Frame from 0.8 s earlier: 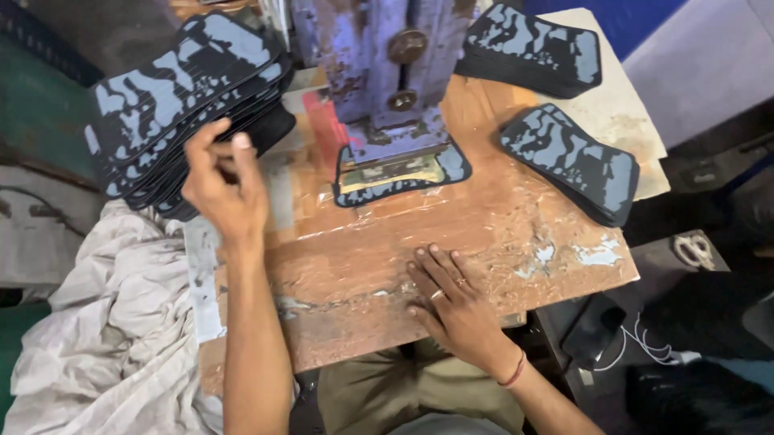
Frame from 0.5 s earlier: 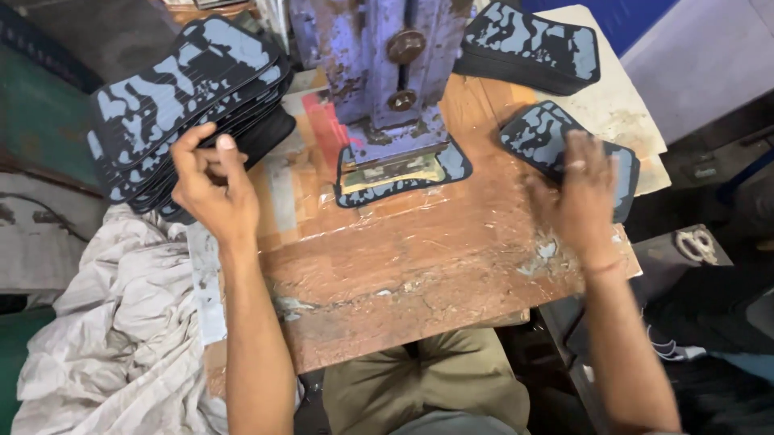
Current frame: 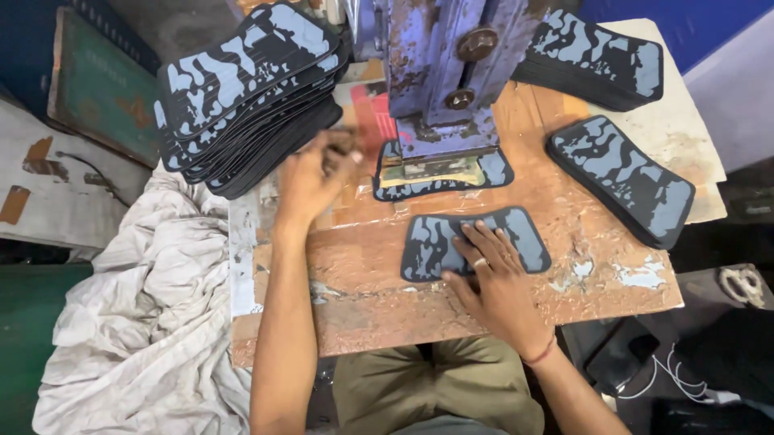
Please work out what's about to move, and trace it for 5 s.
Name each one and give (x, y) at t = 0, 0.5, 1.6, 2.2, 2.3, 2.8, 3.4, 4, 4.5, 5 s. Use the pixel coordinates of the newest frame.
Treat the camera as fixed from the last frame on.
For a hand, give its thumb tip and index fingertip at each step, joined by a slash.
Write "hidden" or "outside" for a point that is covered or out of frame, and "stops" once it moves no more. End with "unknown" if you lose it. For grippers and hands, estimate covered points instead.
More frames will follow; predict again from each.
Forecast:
black and blue camouflage fabric panel: (443, 173) (449, 169) (349, 119) (232, 52) (241, 61) (248, 64) (248, 64) (248, 64) (248, 64) hidden
black and blue camouflage fabric panel: (475, 244) (470, 241) (445, 172) (445, 172) (445, 172) (445, 172) (443, 181) (360, 118) (341, 125) (244, 59)
black and blue camouflage fabric panel: (623, 176) (623, 176) (623, 176) (634, 166) (625, 173) (471, 243) (470, 260) (446, 169) stops
left hand: (350, 152)/(343, 134) (396, 189)/(381, 153) (308, 144)/(306, 128) (171, 95)/(149, 69) (189, 103)/(176, 75) (373, 165)/(348, 129) (396, 203)/(399, 180) (314, 140)/(310, 125) (296, 139)/(301, 120) (184, 103)/(148, 79)
right hand: (445, 275)/(458, 241) (437, 279)/(446, 235) (420, 285)/(425, 233) (602, 196)/(645, 151) (603, 202)/(630, 165) (451, 279)/(464, 244) (421, 346)/(430, 285) (389, 236)/(398, 185) (431, 299)/(431, 254) (575, 203)/(604, 178)

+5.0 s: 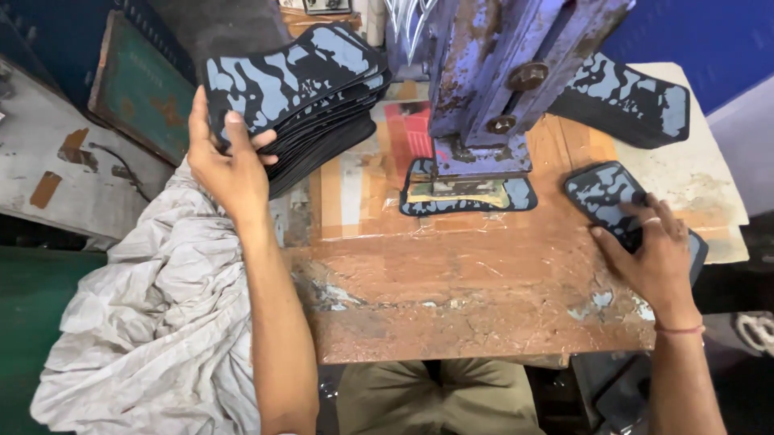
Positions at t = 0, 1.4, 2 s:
black and blue camouflage fabric panel: (468, 192) (470, 187) (397, 134)
black and blue camouflage fabric panel: (629, 217) (489, 271) (475, 189)
left hand: (231, 112)/(201, 88) (405, 201)/(404, 192) (359, 151)/(353, 143)
right hand: (596, 233)/(626, 210) (435, 350)/(452, 294) (420, 254)/(430, 202)

